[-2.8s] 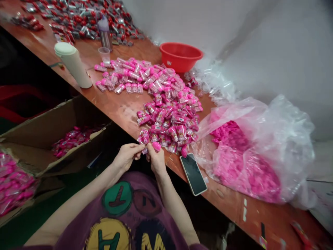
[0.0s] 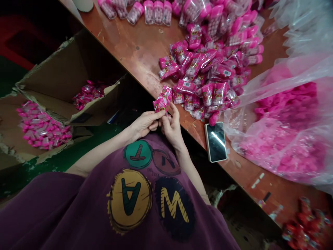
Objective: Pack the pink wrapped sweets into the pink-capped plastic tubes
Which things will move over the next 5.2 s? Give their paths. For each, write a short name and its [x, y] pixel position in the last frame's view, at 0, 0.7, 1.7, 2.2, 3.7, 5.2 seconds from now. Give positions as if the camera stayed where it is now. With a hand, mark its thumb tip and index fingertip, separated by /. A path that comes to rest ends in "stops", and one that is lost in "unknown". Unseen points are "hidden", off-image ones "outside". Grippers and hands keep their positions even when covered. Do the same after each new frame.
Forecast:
pink-capped tube of sweets: [135, 13] [135, 13] [135, 13] [135, 13] [150, 91] [156, 109]
pink printed wrapper sleeve: hidden [166, 95] [164, 96] [137, 59] [133, 79] [151, 96]
left hand: [168, 110]/[165, 118] [159, 94]/[157, 106] [157, 88]/[157, 106] [144, 59]/[140, 73] [137, 76]/[135, 87] [159, 101]/[157, 109]
right hand: [164, 115]/[169, 102] [177, 92]/[183, 79] [170, 107]/[163, 102] [142, 65]/[144, 62] [152, 87]/[153, 88] [158, 109]/[161, 98]

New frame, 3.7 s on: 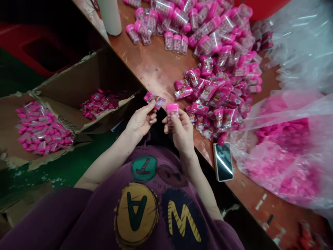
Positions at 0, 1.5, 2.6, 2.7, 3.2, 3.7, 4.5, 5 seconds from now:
pink-capped tube of sweets: [172, 115] [173, 130] hidden hidden hidden hidden hidden hidden
pink printed wrapper sleeve: [154, 101] [169, 117] hidden hidden hidden hidden hidden hidden
pink-capped tube of sweets: [184, 44] [184, 44] [184, 44] [184, 44] [184, 44] [184, 44] [181, 52] [178, 100]
pink printed wrapper sleeve: hidden hidden hidden hidden hidden [161, 101] [149, 90] [153, 93]
left hand: [159, 98]/[154, 107] [178, 123]/[173, 129] [177, 116]/[173, 123] [179, 117]/[174, 123] [178, 113]/[172, 126] [167, 98]/[163, 105] [151, 88]/[148, 97] [156, 91]/[151, 96]
right hand: [174, 111]/[172, 110] [176, 130]/[176, 118] [176, 125]/[172, 121] [178, 124]/[173, 122] [199, 121]/[195, 120] [166, 109]/[160, 107] [180, 59]/[179, 53] [180, 98]/[173, 97]

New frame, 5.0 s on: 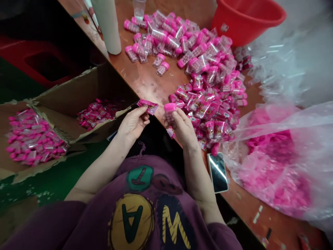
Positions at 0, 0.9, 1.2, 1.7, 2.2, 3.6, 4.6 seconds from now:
pink-capped tube of sweets: [170, 113] [185, 143] [181, 141] [178, 140] [174, 140] [172, 139] [167, 140]
pink printed wrapper sleeve: [148, 106] [165, 123] [165, 123] [166, 125] [168, 126] [169, 130] [166, 135]
left hand: [151, 105]/[146, 109] [168, 119]/[163, 127] [168, 121]/[163, 129] [169, 124]/[163, 135] [169, 123]/[164, 135] [176, 135]/[173, 140] [174, 138]/[169, 146]
right hand: [172, 112]/[167, 111] [190, 136]/[181, 140] [181, 142]/[179, 132] [181, 138]/[182, 131] [175, 140]/[178, 132] [170, 144]/[174, 132] [169, 145]/[169, 134]

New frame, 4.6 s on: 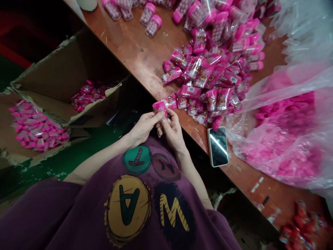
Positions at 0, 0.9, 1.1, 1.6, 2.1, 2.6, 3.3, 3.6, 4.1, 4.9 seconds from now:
pink-capped tube of sweets: [153, 26] [153, 26] [153, 26] [153, 26] [153, 26] [157, 27] [202, 91] [219, 121] [238, 143] [224, 132]
pink printed wrapper sleeve: hidden hidden [173, 106] [170, 99] [164, 70] [135, 56] [185, 84] [208, 107] [232, 133] [214, 116]
left hand: [168, 110]/[164, 121] [170, 101]/[165, 110] [166, 99]/[164, 112] [166, 92]/[162, 102] unknown
right hand: [162, 119]/[164, 109] [169, 114]/[165, 112] [174, 117]/[169, 116] [173, 109]/[168, 108] [168, 79]/[162, 73] [156, 20]/[165, 14] [191, 81]/[198, 82] [212, 111]/[216, 110] [236, 135]/[235, 134] [222, 128]/[225, 125]

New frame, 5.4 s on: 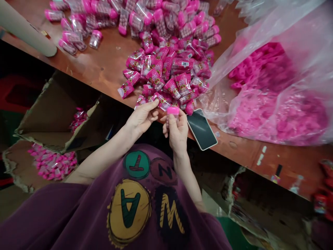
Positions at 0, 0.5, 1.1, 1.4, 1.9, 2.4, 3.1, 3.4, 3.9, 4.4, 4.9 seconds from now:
pink-capped tube of sweets: [172, 116] [167, 119] [161, 113] [162, 111] hidden hidden hidden hidden hidden hidden hidden
pink printed wrapper sleeve: [163, 101] [162, 104] [160, 108] [162, 108] hidden hidden hidden hidden hidden hidden hidden
pink printed wrapper sleeve: hidden hidden hidden hidden hidden hidden hidden hidden hidden [123, 78] [115, 83]
left hand: [161, 100]/[156, 105] [169, 109]/[164, 117] [166, 111]/[160, 122] [165, 115]/[160, 125] [139, 105]/[137, 116] [139, 102]/[138, 111] [134, 100]/[135, 114] [146, 98]/[143, 109] [126, 77]/[123, 87] [126, 79]/[123, 88] [116, 80]/[116, 90]
right hand: [171, 114]/[172, 110] [163, 117]/[169, 108] [164, 117]/[166, 109] [164, 116]/[163, 110] [165, 60]/[178, 46] [143, 114]/[142, 108] [157, 113]/[157, 114] [151, 112]/[149, 114] [149, 114]/[148, 109] [144, 78]/[151, 71] [140, 94]/[139, 90]

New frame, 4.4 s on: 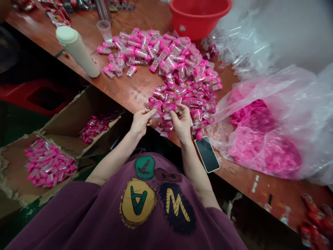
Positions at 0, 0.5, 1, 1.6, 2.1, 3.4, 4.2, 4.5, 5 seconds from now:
pink-capped tube of sweets: [131, 71] [131, 71] [131, 71] [137, 71] [163, 107] [175, 122] [169, 130] [168, 131] [165, 131]
pink printed wrapper sleeve: [155, 108] [146, 109] [142, 108] [130, 106] [152, 108] [164, 121] stops
left hand: [158, 109]/[152, 114] [148, 108]/[145, 113] [143, 107]/[142, 114] [131, 106]/[130, 112] [154, 106]/[153, 114] [165, 120]/[161, 125] [165, 117]/[162, 125] [170, 124]/[166, 128] [169, 127]/[167, 128]
right hand: [170, 110]/[175, 105] [162, 119]/[161, 115] [144, 107]/[145, 111] [136, 74]/[133, 72] [156, 109]/[162, 102] [169, 122]/[173, 118] [171, 127]/[170, 122] [167, 130]/[169, 121] [166, 130]/[165, 120]

